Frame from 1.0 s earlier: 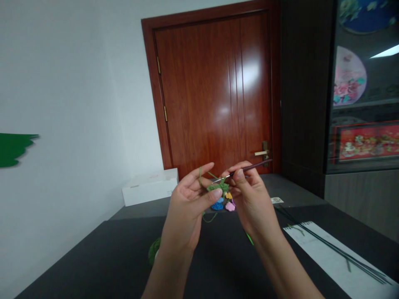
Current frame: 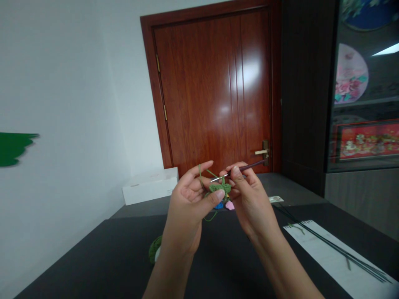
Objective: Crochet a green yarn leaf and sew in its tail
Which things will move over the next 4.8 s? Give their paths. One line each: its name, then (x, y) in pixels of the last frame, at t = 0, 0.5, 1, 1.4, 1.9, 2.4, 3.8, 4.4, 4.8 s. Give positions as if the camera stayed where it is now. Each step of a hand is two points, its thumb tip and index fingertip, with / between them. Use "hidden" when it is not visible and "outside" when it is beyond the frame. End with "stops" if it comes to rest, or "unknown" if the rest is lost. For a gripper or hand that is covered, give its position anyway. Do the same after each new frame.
dark-handled crochet hook: (240, 169) (239, 179) (240, 184) (239, 182) (239, 181) (240, 180) (265, 169) (257, 168) (271, 171)
left hand: (228, 191)/(211, 163) (222, 186)/(202, 160) (223, 189)/(205, 162) (222, 190)/(206, 162) (222, 191)/(207, 163) (222, 192)/(208, 162) (224, 194)/(219, 167) stops
right hand: (232, 166)/(230, 172) (221, 173)/(222, 178) (219, 181)/(221, 182) (221, 182)/(222, 181) (223, 179)/(222, 181) (222, 178)/(223, 181) (247, 163)/(252, 184) (240, 162)/(248, 182) (252, 156)/(257, 179)

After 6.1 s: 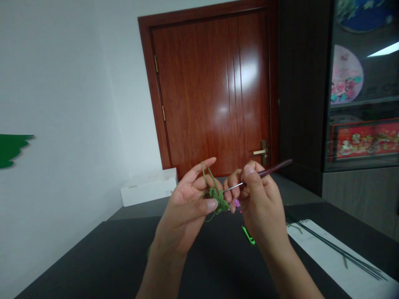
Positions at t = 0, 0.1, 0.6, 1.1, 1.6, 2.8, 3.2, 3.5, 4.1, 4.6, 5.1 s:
dark-handled crochet hook: (260, 175) (260, 175) (261, 177) (252, 176) (250, 176) (246, 171) (240, 172) (245, 172) (249, 172) (254, 172) (253, 171)
green crocheted yarn leaf: (218, 200) (218, 200) (217, 199) (218, 195) (219, 195) (220, 198) (221, 199) (221, 199) (216, 197) (212, 195) (212, 193)
left hand: (220, 201)/(216, 159) (220, 201)/(217, 160) (219, 200)/(214, 159) (221, 194)/(207, 154) (222, 193)/(201, 150) (226, 196)/(200, 148) (225, 195)/(195, 147) (226, 195)/(195, 149) (225, 194)/(199, 152) (223, 191)/(197, 153) (223, 191)/(197, 152)
right hand: (245, 164)/(243, 185) (245, 164)/(243, 185) (242, 167)/(244, 185) (236, 166)/(235, 183) (237, 164)/(234, 184) (234, 163)/(235, 183) (229, 166)/(236, 186) (232, 165)/(238, 183) stops

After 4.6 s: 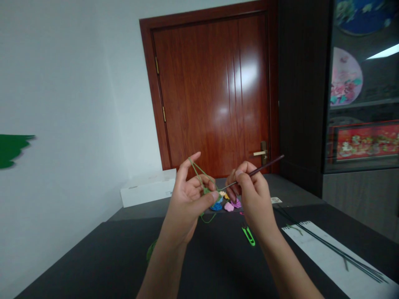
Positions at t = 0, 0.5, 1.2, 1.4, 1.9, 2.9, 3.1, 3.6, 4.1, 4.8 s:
dark-handled crochet hook: (252, 174) (251, 173) (236, 177) (232, 176) (245, 168) (234, 174) (233, 175) (230, 176) (227, 178) (233, 177)
green crocheted yarn leaf: (213, 195) (213, 193) (217, 196) (216, 193) (229, 182) (222, 190) (218, 191) (217, 192) (217, 192) (220, 196)
left hand: (223, 191)/(198, 154) (223, 191)/(198, 154) (222, 191)/(191, 153) (223, 191)/(181, 150) (181, 164)/(170, 156) (223, 189)/(193, 151) (220, 191)/(192, 154) (221, 190)/(186, 154) (220, 189)/(180, 151) (225, 195)/(190, 156)
right hand: (234, 168)/(241, 182) (232, 169)/(240, 183) (227, 173)/(233, 183) (220, 177)/(224, 180) (244, 164)/(241, 167) (228, 173)/(228, 176) (225, 174)/(225, 176) (220, 174)/(221, 177) (219, 177)/(220, 182) (220, 178)/(222, 180)

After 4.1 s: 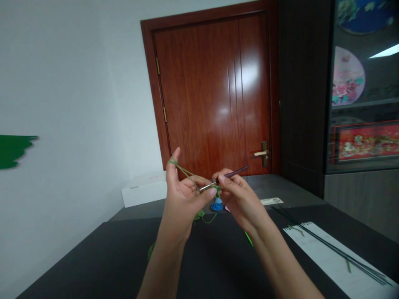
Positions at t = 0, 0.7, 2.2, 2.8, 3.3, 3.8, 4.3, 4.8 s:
dark-handled crochet hook: (226, 177) (231, 176) (245, 169) (249, 193) (251, 185) (233, 207) (235, 172) (251, 208)
green crocheted yarn leaf: (216, 190) (218, 195) (215, 190) (209, 188) (208, 184) (207, 183) (217, 189) (214, 187)
left hand: (219, 188)/(180, 151) (223, 193)/(189, 155) (219, 190)/(205, 166) (215, 186)/(199, 164) (215, 185)/(194, 160) (214, 180)/(181, 153) (218, 185)/(199, 155) (218, 185)/(200, 157)
right hand: (218, 176)/(218, 181) (218, 177)/(220, 178) (234, 172)/(234, 174) (222, 189)/(219, 195) (223, 183)/(226, 184) (216, 188)/(214, 190) (227, 169)/(228, 179) (221, 188)/(219, 192)

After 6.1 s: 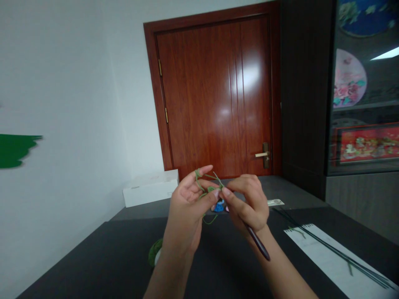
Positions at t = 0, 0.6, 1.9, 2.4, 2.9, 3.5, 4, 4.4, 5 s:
dark-handled crochet hook: (243, 218) (254, 176) (236, 177) (244, 213) (241, 178) (235, 173) (244, 172) (248, 194) (236, 215)
green crocheted yarn leaf: (214, 191) (217, 195) (217, 196) (216, 200) (215, 196) (215, 190) (215, 193) (212, 190) (211, 185)
left hand: (224, 190)/(211, 167) (223, 191)/(214, 167) (222, 193)/(216, 186) (225, 197)/(207, 194) (224, 194)/(204, 187) (222, 190)/(210, 170) (221, 191)/(209, 170) (220, 189)/(204, 166) (219, 183)/(198, 160)
right hand: (220, 191)/(221, 195) (249, 176)/(246, 180) (235, 172)/(236, 185) (221, 192)/(220, 195) (227, 181)/(227, 183) (228, 174)/(229, 176) (236, 174)/(235, 176) (226, 191)/(222, 194) (219, 191)/(216, 193)

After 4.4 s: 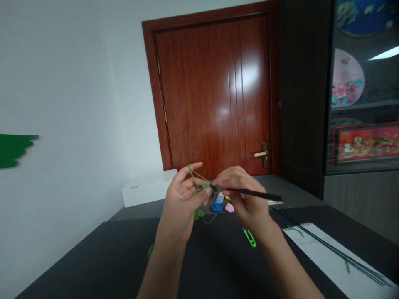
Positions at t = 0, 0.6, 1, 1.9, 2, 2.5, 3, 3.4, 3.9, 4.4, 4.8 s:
dark-handled crochet hook: (244, 192) (232, 213) (230, 176) (235, 179) (231, 177) (239, 185) (236, 181) (236, 181) (234, 180) (233, 177) (233, 177)
left hand: (217, 188)/(202, 165) (216, 181)/(195, 159) (219, 191)/(209, 167) (217, 186)/(203, 161) stops
right hand: (223, 189)/(219, 192) (216, 189)/(213, 191) (226, 172)/(224, 181) (217, 177)/(222, 181) (220, 174)/(222, 180) (216, 182)/(220, 182) (219, 183)/(223, 182) (219, 183)/(224, 182) (222, 181)/(224, 182) (223, 177)/(224, 179) (223, 176)/(224, 179)

